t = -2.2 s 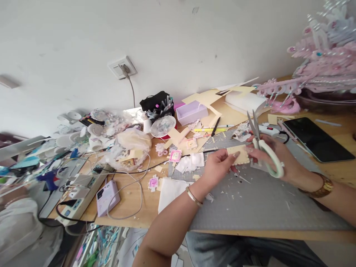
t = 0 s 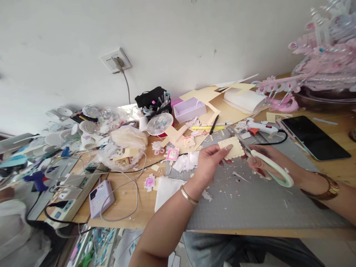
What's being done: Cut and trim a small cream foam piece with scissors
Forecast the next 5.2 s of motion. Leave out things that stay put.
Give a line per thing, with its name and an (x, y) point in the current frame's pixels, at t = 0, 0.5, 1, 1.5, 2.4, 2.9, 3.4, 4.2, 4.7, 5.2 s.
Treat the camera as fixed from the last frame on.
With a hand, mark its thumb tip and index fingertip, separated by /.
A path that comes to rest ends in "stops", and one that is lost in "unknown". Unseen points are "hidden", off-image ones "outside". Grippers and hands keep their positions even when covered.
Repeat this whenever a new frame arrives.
small cream scalloped foam piece: (231, 148) (227, 147) (224, 145) (223, 145) (221, 138) stops
left hand: (233, 145)/(227, 157) (229, 142)/(224, 153) (224, 139)/(221, 150) (222, 138)/(220, 150) (227, 140)/(221, 151) (226, 139)/(221, 151) (223, 137)/(218, 148) stops

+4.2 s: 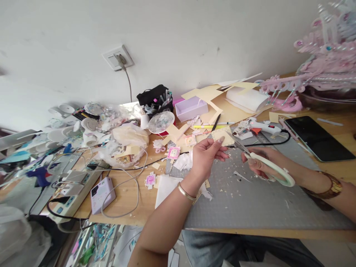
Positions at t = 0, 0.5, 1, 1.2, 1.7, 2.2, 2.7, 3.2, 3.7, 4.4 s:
small cream scalloped foam piece: (223, 136) (223, 137) (223, 137) (223, 137) (223, 137) (218, 135) (227, 140) (229, 143) (230, 146) (229, 148)
scissors with pale green handles: (260, 158) (260, 158) (261, 159) (261, 159) (260, 159) (262, 158) (261, 164) (261, 166) (261, 168) (261, 170)
left hand: (226, 136)/(219, 146) (226, 136)/(219, 148) (226, 137)/(219, 147) (225, 136)/(219, 146) (224, 135)/(219, 146) (215, 131)/(215, 142) (221, 135)/(222, 134) (223, 138)/(224, 135) (224, 140)/(227, 138) (225, 141)/(222, 149)
right hand: (240, 163)/(248, 164) (239, 165)/(245, 163) (239, 168)/(248, 165) (239, 168)/(246, 165) (238, 164)/(247, 163) (242, 162)/(245, 165) (244, 171)/(246, 171) (244, 170)/(246, 172) (242, 175)/(246, 175) (241, 174)/(246, 175)

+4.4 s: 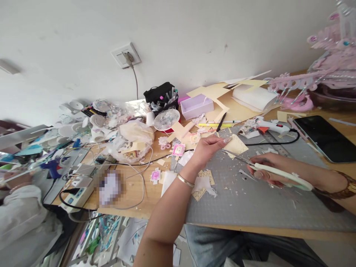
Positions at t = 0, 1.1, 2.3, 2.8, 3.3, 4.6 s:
small cream scalloped foam piece: (235, 146) (226, 135) (245, 146) (241, 139) (245, 143) (236, 139)
scissors with pale green handles: (268, 169) (270, 163) (276, 140) (282, 136) (280, 137) (279, 138)
left hand: (232, 139)/(229, 147) (223, 130)/(220, 141) (246, 150)/(240, 157) (244, 143)/(234, 152) (249, 149)/(239, 156) (246, 145)/(234, 147)
right hand: (248, 173)/(252, 174) (248, 168)/(250, 164) (255, 148)/(263, 137) (258, 141)/(263, 136) (259, 144)/(265, 136) (258, 148)/(263, 136)

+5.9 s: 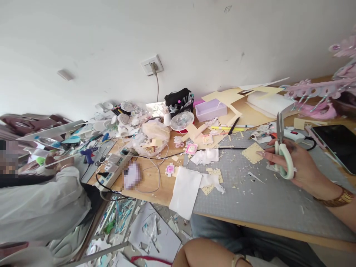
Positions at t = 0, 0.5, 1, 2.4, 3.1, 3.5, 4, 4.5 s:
small cream scalloped foam piece: (253, 153) (251, 153) (250, 153) (240, 152) (239, 152) (238, 151) (237, 149) (235, 149)
scissors with pale green handles: (282, 148) (278, 147) (277, 149) (275, 168) (275, 166) (274, 167) (274, 169) (273, 170)
right hand: (258, 158)/(268, 147) (258, 156)/(267, 147) (257, 158)/(266, 147) (257, 172)/(253, 168) (257, 168)/(253, 168) (253, 171)/(254, 170) (253, 173)/(256, 171) (252, 173)/(256, 171)

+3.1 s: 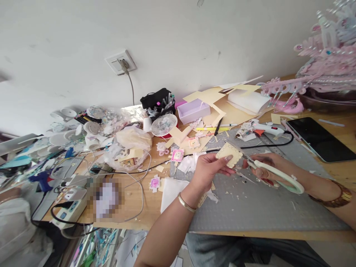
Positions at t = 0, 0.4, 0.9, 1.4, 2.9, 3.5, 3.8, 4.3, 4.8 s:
small cream scalloped foam piece: (230, 155) (229, 154) (226, 153) (225, 152) (227, 153) (229, 152) (229, 152) (215, 143) (234, 154)
scissors with pale green handles: (265, 166) (265, 167) (265, 169) (264, 169) (263, 172) (263, 173) (261, 174) (261, 165) (266, 151)
left hand: (236, 157)/(229, 164) (234, 156)/(223, 165) (228, 152)/(220, 162) (224, 148)/(220, 158) (224, 151)/(215, 164) (222, 148)/(216, 162) (221, 147)/(216, 160) (213, 142)/(211, 153) (236, 156)/(227, 161)
right hand: (249, 171)/(244, 169) (246, 174)/(245, 171) (245, 176)/(246, 171) (245, 177)/(246, 172) (250, 179)/(243, 176) (246, 180)/(244, 178) (246, 182)/(244, 180) (244, 171)/(242, 168) (248, 161)/(249, 150)

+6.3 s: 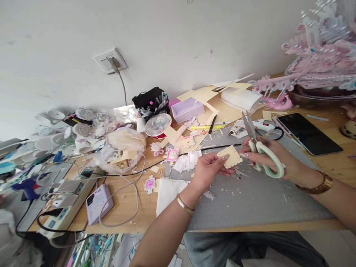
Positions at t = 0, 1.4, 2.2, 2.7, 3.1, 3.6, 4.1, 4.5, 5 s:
small cream scalloped foam piece: (230, 156) (223, 150) (224, 152) (224, 153) (225, 153) (225, 153) (225, 152) (223, 151) (222, 151)
scissors with pale green handles: (261, 147) (259, 152) (257, 157) (257, 158) (258, 159) (256, 159) stops
left hand: (232, 155)/(227, 163) (225, 150)/(217, 151) (227, 154)/(218, 155) (227, 154)/(219, 157) (228, 154)/(220, 158) (228, 154)/(220, 158) (227, 153)/(220, 157) (223, 151)/(216, 155) (221, 149)/(214, 154)
right hand: (242, 156)/(245, 147) (240, 160)/(240, 154) (240, 169)/(238, 163) (241, 165)/(241, 165) (243, 167)/(239, 166) (240, 166)/(243, 168) (237, 168)/(243, 167) stops

